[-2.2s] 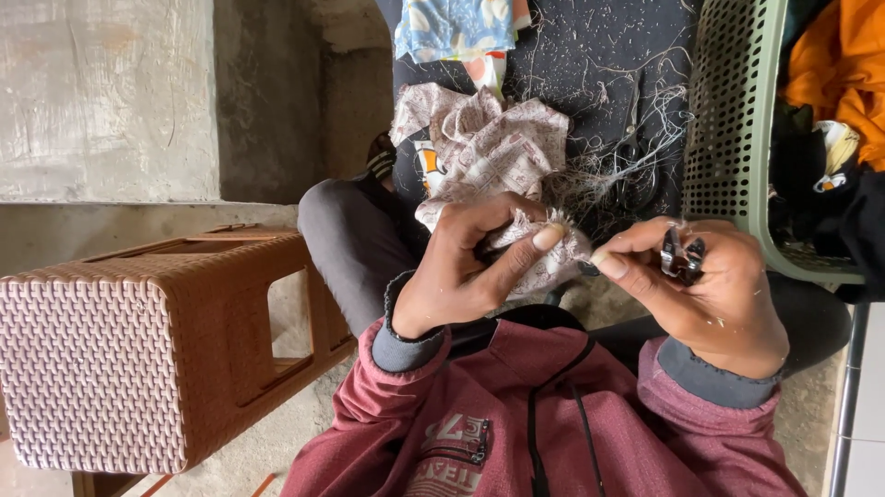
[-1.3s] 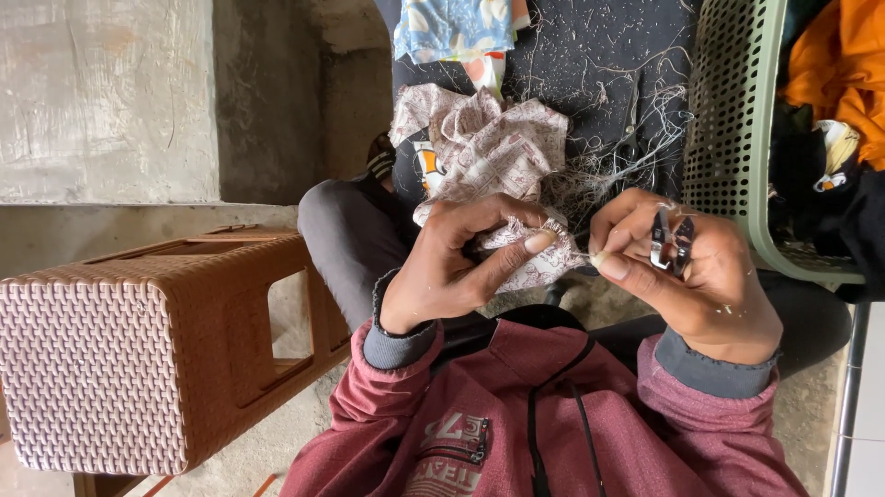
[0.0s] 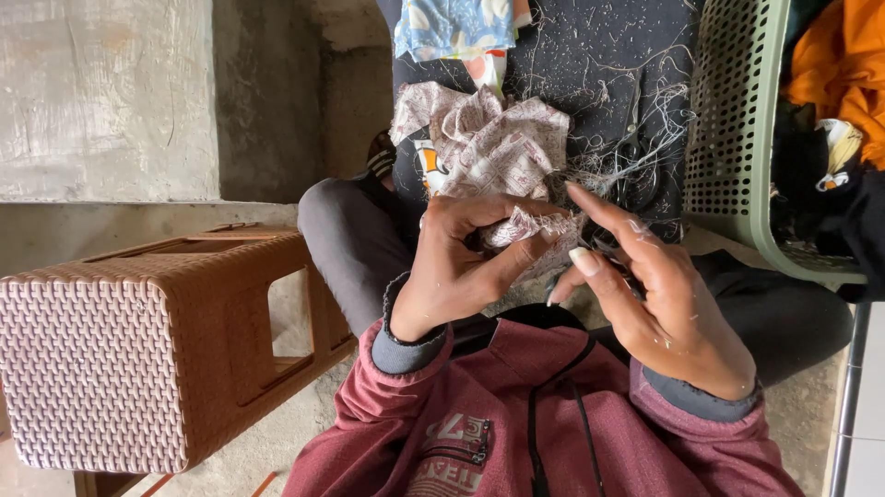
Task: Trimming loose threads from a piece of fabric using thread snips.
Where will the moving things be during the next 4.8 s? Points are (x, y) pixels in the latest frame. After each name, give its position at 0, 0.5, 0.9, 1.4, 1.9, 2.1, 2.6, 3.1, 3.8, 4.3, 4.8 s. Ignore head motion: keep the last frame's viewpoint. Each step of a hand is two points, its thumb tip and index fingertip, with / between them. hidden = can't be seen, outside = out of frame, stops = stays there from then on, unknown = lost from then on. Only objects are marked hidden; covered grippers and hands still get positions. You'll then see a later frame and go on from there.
pale pink printed fabric piece: (532, 232) (532, 236) (534, 239) (534, 248) (540, 254) (537, 255) (524, 257) (530, 262) (525, 258) (528, 259) (525, 252)
black metal thread snips: (611, 260) (603, 248) (606, 242) (608, 237) (671, 210) (711, 192) (623, 253) (646, 239) (631, 245) (741, 187) (616, 237)
left hand: (557, 234)/(563, 216) (559, 242)/(564, 230) (553, 245)/(565, 220) (549, 254)/(549, 245) (544, 263)/(548, 243) (541, 262)/(540, 247) (542, 258)/(541, 245) (551, 277)/(553, 259) (561, 265)/(483, 268) (554, 263)/(538, 267) (559, 245)/(548, 257)
right hand: (581, 260)/(567, 183) (570, 257)/(549, 213) (574, 250)/(561, 228) (578, 242)/(550, 206) (633, 213)/(621, 222) (677, 196)/(647, 197) (562, 264)/(565, 267) (585, 244)/(589, 255) (567, 238)/(577, 246) (681, 151)/(680, 174) (550, 269)/(547, 228)

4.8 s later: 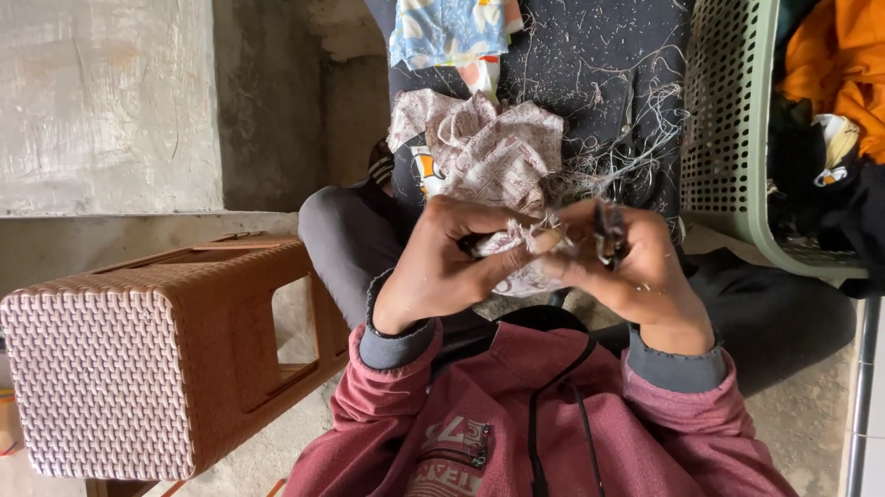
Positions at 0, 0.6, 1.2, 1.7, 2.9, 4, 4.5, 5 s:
pale pink printed fabric piece: (517, 251) (538, 256) (533, 245) (549, 223) (520, 234) (535, 254) (555, 253) (549, 238)
black metal thread snips: (608, 235) (626, 240) (648, 238) (662, 232) (777, 157) (667, 243) (700, 235) (710, 232)
left hand: (548, 243)/(539, 256) (530, 259)/(522, 232) (519, 219)/(523, 225) (548, 227)/(543, 216) (494, 218)/(485, 211) (514, 269)/(511, 256) (515, 264)/(513, 247) (496, 257)/(484, 250)
right hand: (545, 268)/(540, 228) (560, 239)/(558, 241) (577, 218)/(576, 228) (612, 176)/(607, 186) (700, 140)/(749, 116) (576, 249)/(578, 244) (618, 209)/(623, 212) (640, 185)/(643, 204)

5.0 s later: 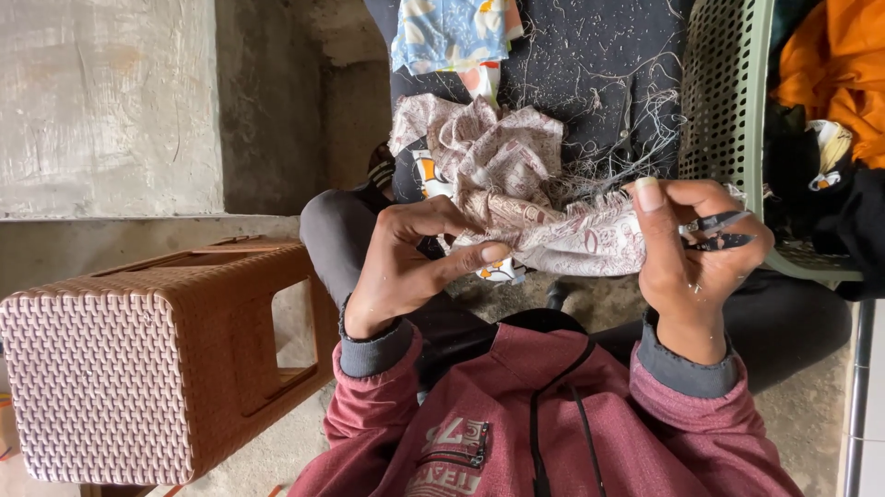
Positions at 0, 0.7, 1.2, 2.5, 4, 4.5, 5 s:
pale pink printed fabric piece: (553, 237) (545, 232) (510, 240) (528, 250) (502, 232) (487, 238) (499, 227)
black metal thread snips: (712, 232) (737, 233) (714, 194) (673, 260) (773, 198) (603, 235) (623, 248)
left hand: (502, 256)/(489, 250) (461, 218)/(455, 256) (461, 198)/(451, 235) (565, 259)/(551, 226) (476, 190)/(473, 183) (476, 191)/(472, 191) (447, 164)/(447, 193)
right hand: (642, 186)/(646, 205) (704, 166)/(690, 185) (648, 157)/(671, 162) (576, 247)/(664, 234) (703, 169)/(692, 171) (532, 248)/(541, 254) (548, 251)/(543, 245)

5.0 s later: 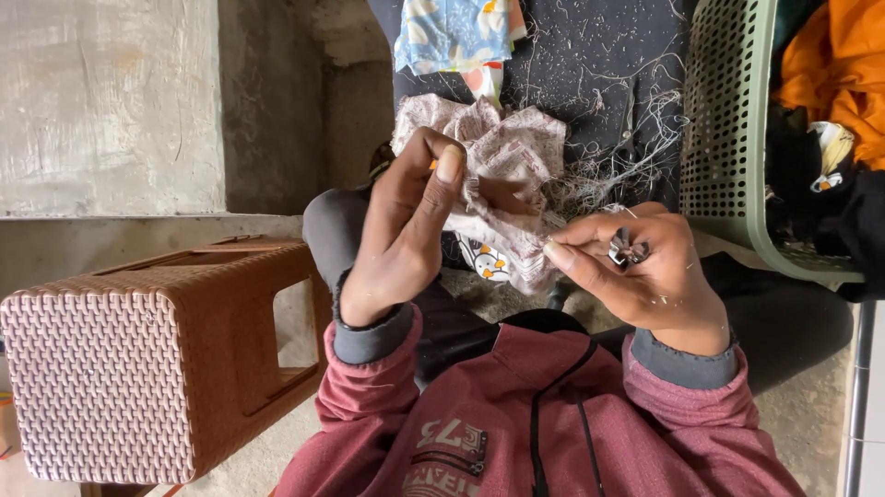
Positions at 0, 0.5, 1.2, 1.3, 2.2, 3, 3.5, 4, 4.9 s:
pale pink printed fabric piece: (503, 229) (522, 242) (518, 242) (518, 242) (522, 254) (515, 239) (517, 250) stops
black metal thread snips: (626, 250) (630, 232) (617, 240) (608, 235) (630, 241) (633, 244) (640, 246) (632, 250) (642, 238)
left hand: (452, 166)/(452, 195) (543, 237)/(534, 217) (537, 245)/(546, 228) (535, 249)/(549, 237) (519, 241)/(520, 247) (472, 272)/(510, 219) (475, 267)/(519, 220) (480, 265)/(527, 219) (486, 261)/(527, 225)
right hand: (551, 253)/(547, 247) (560, 222)/(554, 220) (570, 212)/(555, 208) (576, 204)/(562, 205) (553, 238)/(561, 238) (561, 263)/(567, 251) (573, 254)/(566, 248) (564, 254)/(556, 266) (574, 250)/(579, 251)

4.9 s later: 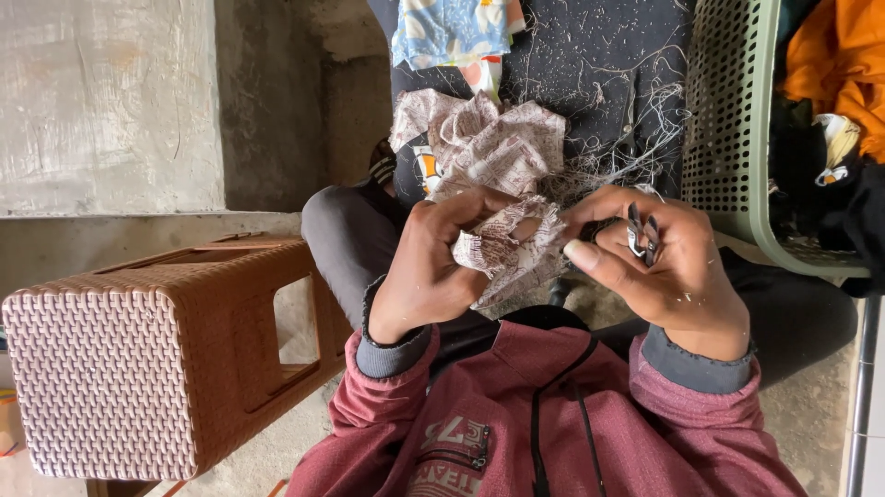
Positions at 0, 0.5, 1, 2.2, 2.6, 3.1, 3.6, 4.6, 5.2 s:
pale pink printed fabric piece: (514, 248) (516, 254) (516, 257) (503, 262) (513, 257) (522, 251) (525, 227) (522, 225) (528, 232)
black metal thread snips: (642, 236) (645, 236) (668, 220) hidden (656, 241) (650, 254) (619, 270) (724, 206) (647, 229)
left hand: (484, 260)/(525, 223) (501, 251)/(526, 235) (477, 284)/(530, 232) (511, 264)/(501, 261) (518, 266)/(543, 249) (515, 214)/(464, 257) (505, 187)/(518, 206) (514, 198)/(501, 232) (519, 221)/(514, 237)
right hand: (573, 249)/(578, 249) (560, 240)/(576, 239) (600, 208)/(597, 224) (867, 139)/(816, 174) (577, 277)/(580, 190) (571, 252)/(584, 246) (539, 265)/(548, 249) (656, 160)/(659, 171) (558, 218)/(565, 220)

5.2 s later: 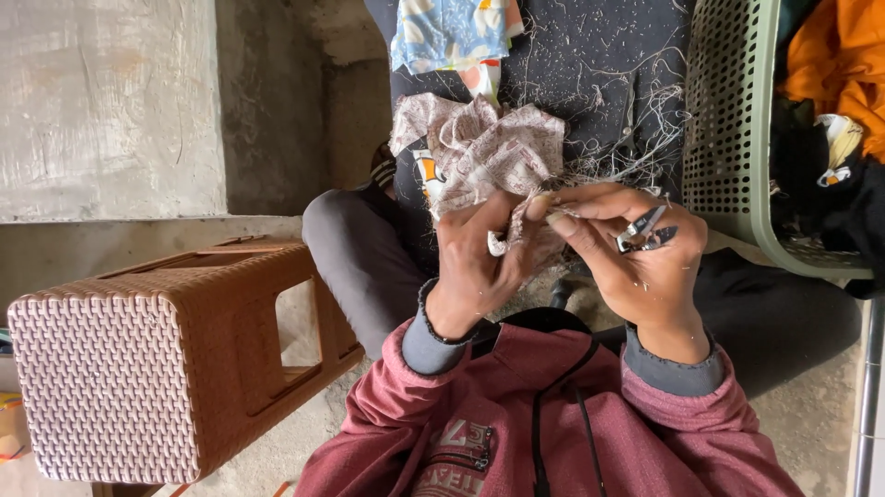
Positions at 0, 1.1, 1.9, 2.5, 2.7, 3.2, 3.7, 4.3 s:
pale pink printed fabric piece: (526, 235) (434, 154) (460, 186) (481, 165) (483, 164) (487, 166) (500, 186) (486, 187)
black metal thread snips: (644, 232) (657, 252) (706, 215) (719, 145) (729, 133) (767, 127) (767, 145) (670, 153)
left hand: (517, 224)/(512, 240) (269, 28)/(278, 38) (286, 104)/(300, 141) (327, 80)/(305, 130) (320, 79)/(301, 128) (311, 83)/(315, 96) (321, 151)/(322, 154) (316, 145)/(313, 138)
right hand: (556, 221)/(563, 223) (583, 276)/(599, 279) (652, 251)/(650, 244) (671, 177)/(686, 175) (674, 158)/(688, 157) (708, 140)/(711, 143) (706, 160)/(721, 178) (622, 157)/(632, 141)

